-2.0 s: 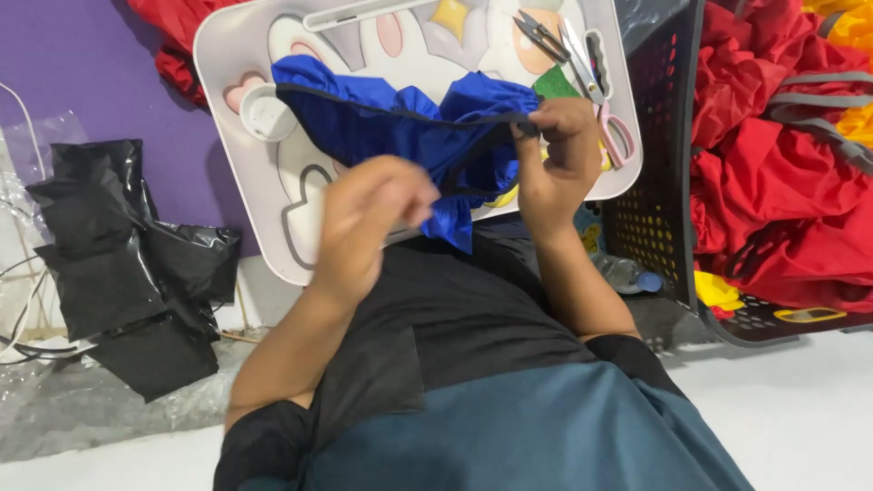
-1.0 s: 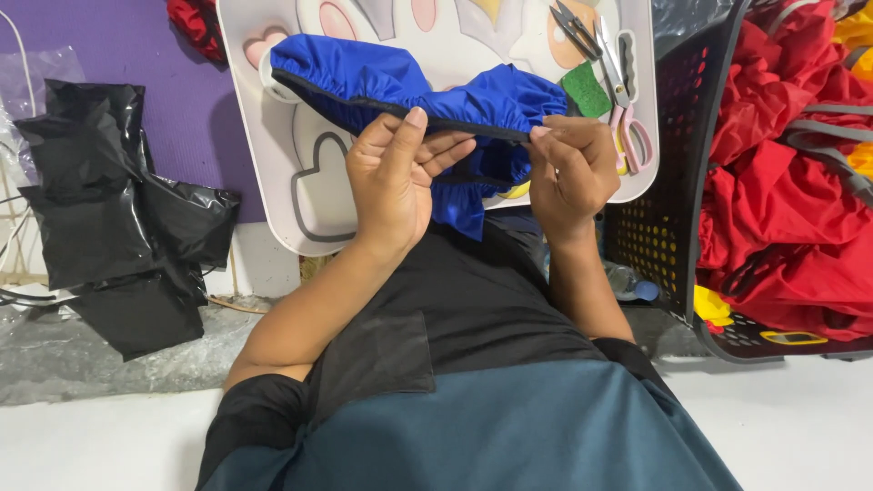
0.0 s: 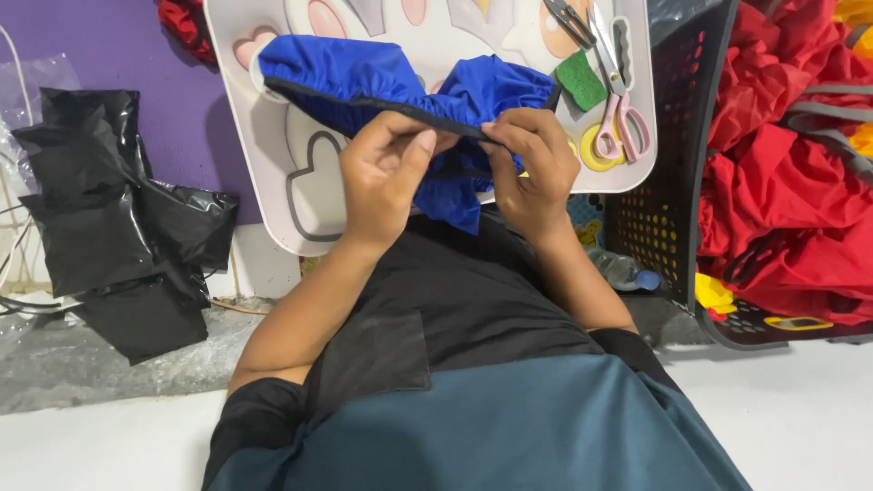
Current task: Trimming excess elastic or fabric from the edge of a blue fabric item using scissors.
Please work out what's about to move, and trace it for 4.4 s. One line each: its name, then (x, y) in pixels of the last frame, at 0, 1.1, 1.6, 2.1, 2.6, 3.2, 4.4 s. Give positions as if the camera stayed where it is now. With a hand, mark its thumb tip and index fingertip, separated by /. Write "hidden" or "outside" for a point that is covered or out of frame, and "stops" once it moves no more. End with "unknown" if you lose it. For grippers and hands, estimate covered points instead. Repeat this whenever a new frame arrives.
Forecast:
small black thread snips: (569, 20) (569, 20) (574, 34) (536, 80) (476, 153) (477, 159) (484, 163)
left hand: (432, 132)/(436, 129) (476, 177)/(464, 173) (445, 144)/(438, 134) (441, 146)/(437, 136) (447, 149)/(445, 140) (451, 150)/(449, 149) (451, 154)/(448, 134)
right hand: (484, 133)/(486, 124) (473, 150)/(480, 151) (594, 41)/(593, 15) (557, 18)/(573, 36) (483, 170)/(486, 136) (480, 173)/(485, 148) (484, 176)/(494, 150)

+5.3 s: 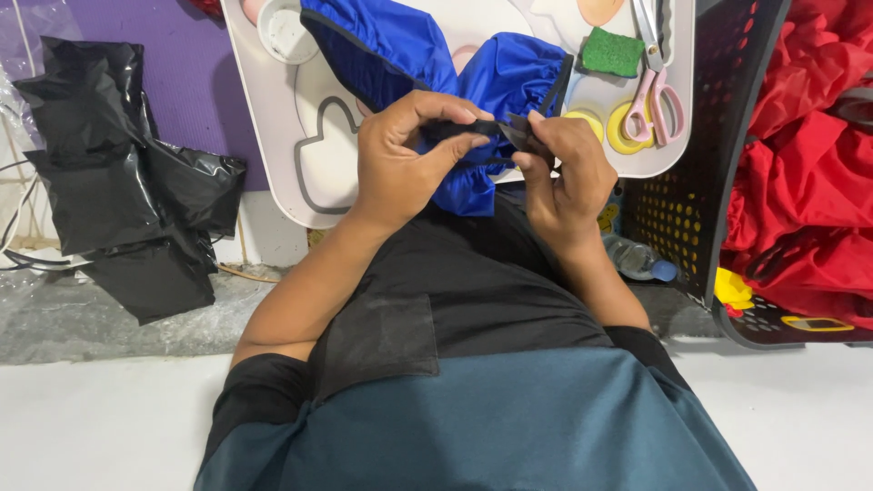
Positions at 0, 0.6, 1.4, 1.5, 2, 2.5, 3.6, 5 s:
blue fabric cover with black elastic trim: (441, 82) (445, 80) (442, 80) (442, 80) (442, 82) (435, 87) (424, 132) (418, 137)
small black thread snips: (524, 138) (503, 142) (536, 156) (543, 156) (580, 88) (542, 110) stops
left hand: (486, 135)/(472, 121) (488, 135)/(455, 101) (487, 146)/(477, 115) (483, 143)/(489, 121) (460, 108)/(464, 108) (457, 117)/(468, 125) (436, 139)/(438, 141) (399, 93)/(404, 84)
right hand: (521, 152)/(533, 123) (504, 155)/(515, 130) (506, 154)/(519, 127) (505, 145)/(517, 137) (574, 97)/(585, 82) (585, 109)/(597, 81) (504, 123)/(494, 126) (470, 74)/(463, 46)

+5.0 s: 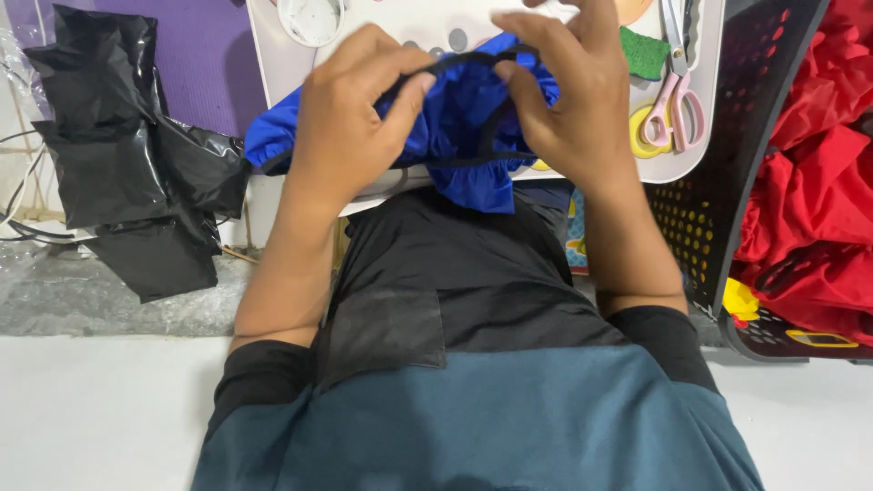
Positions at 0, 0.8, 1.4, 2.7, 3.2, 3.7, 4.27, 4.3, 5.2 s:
blue fabric cover with black elastic trim: (443, 123) (385, 59) (431, 90) (439, 87) (430, 82) (431, 84) (432, 76) (432, 76) (446, 65)
small black thread snips: (586, 98) (586, 98) (586, 98) hidden hidden hidden (567, 111) (567, 111) hidden
left hand: (428, 76)/(433, 67) (316, 93)/(347, 108) (372, 84)/(376, 108) (439, 124)/(412, 118) (454, 111)/(417, 119) (461, 114)/(425, 129) (450, 113)/(422, 101) (451, 114)/(427, 99) (428, 116)/(443, 126)
right hand: (502, 60)/(498, 31) (550, 17)/(548, 25) (555, 59)/(551, 75) (534, 55)/(526, 63) (494, 127)/(506, 100) (495, 114)/(500, 113) (556, 123)/(583, 92) (558, 124)/(580, 95) (542, 98)/(539, 100)

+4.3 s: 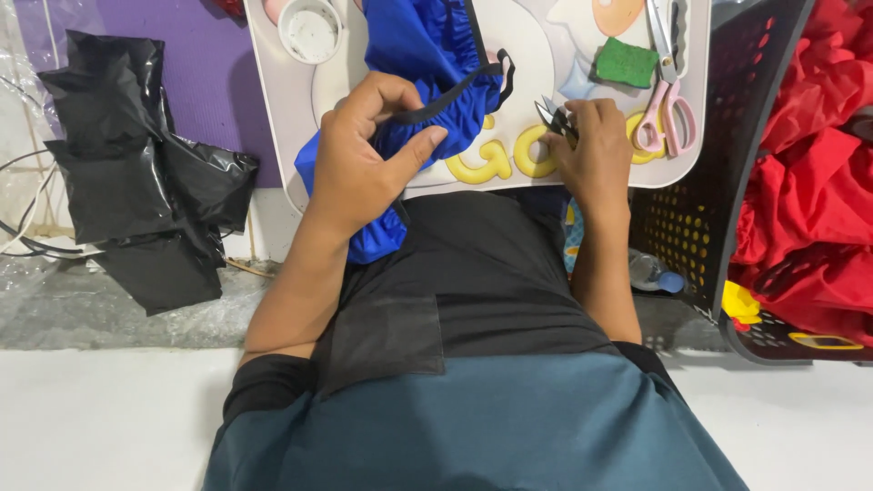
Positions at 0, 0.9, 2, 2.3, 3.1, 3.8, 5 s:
blue fabric cover with black elastic trim: (423, 93) (435, 82) (468, 89) (466, 89) (446, 89) (453, 88) (464, 105)
small black thread snips: (558, 123) hidden (606, 190) (602, 191) (553, 214) (554, 211) (562, 160)
left hand: (442, 128)/(419, 114) (417, 131)/(432, 140) (348, 111)/(357, 151) (356, 117)/(359, 149) (424, 124)/(431, 152) (415, 126)/(419, 162) (420, 112)/(447, 124)
right hand: (551, 135)/(571, 107) (529, 111)/(526, 113) (621, 119)/(611, 133) (615, 124)/(604, 133) (503, 181)/(526, 151) (547, 141)/(534, 141) (532, 118)/(524, 117)

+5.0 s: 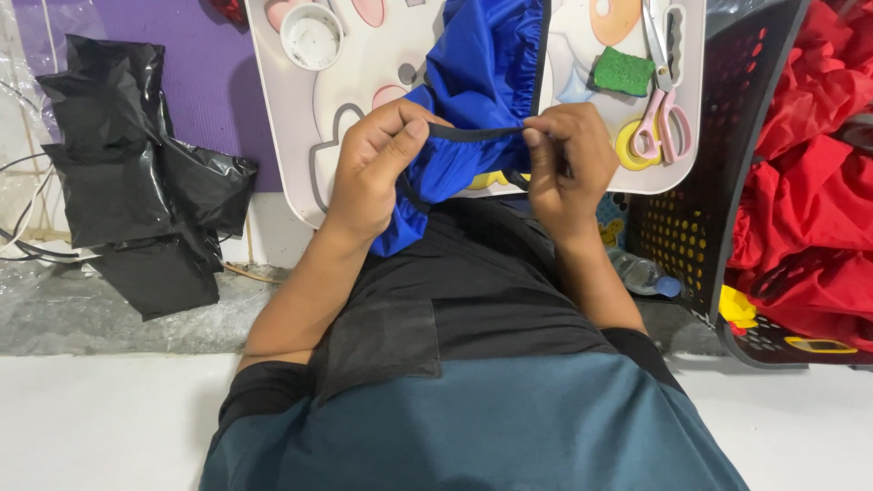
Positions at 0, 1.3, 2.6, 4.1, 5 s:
small black thread snips: (562, 164) (546, 170) (548, 194) (561, 159) (552, 165)
left hand: (423, 116)/(449, 128) (470, 150)/(475, 143) (358, 132)/(388, 172) (382, 114)/(378, 140) (430, 139)/(422, 142)
right hand: (533, 122)/(525, 121) (507, 161)/(538, 133) (568, 137)/(566, 156) (529, 127)/(530, 141) (530, 124)/(527, 127)

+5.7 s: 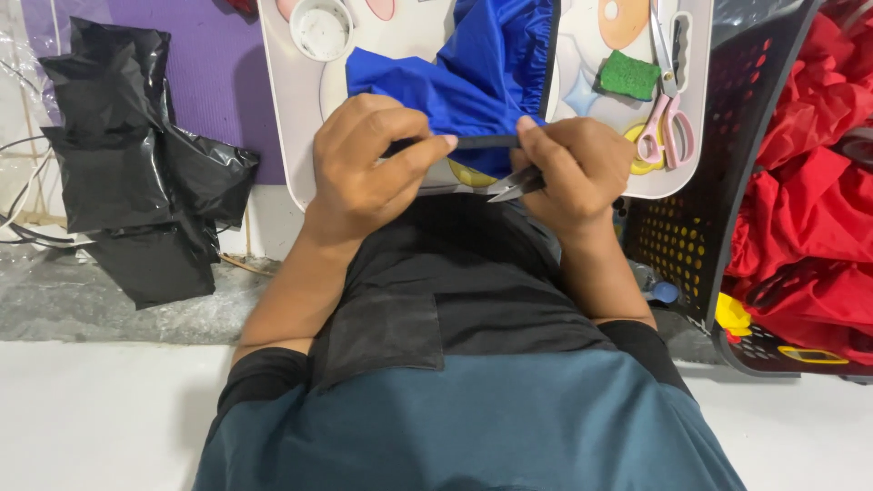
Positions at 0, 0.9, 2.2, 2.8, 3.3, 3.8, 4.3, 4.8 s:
blue fabric cover with black elastic trim: (471, 93) (479, 92) (472, 94) (469, 95) (470, 95) (424, 63) (447, 70) (446, 77)
small black thread snips: (518, 184) (552, 182) (499, 140) (567, 163) (535, 182) (550, 127) (523, 170) (533, 180)
left hand: (425, 122)/(448, 141) (395, 124)/(403, 159) (453, 137)/(473, 141) (447, 142)/(472, 133) (399, 113)/(411, 131) (303, 52)/(307, 77) (399, 91)/(390, 115) (461, 128)/(473, 163)
right hand: (522, 128)/(519, 126) (573, 119)/(563, 130) (501, 153)/(514, 125) (521, 158)/(554, 128) (544, 120)/(544, 126) (557, 57)/(573, 36) (526, 130)/(527, 132) (545, 133)/(539, 139)

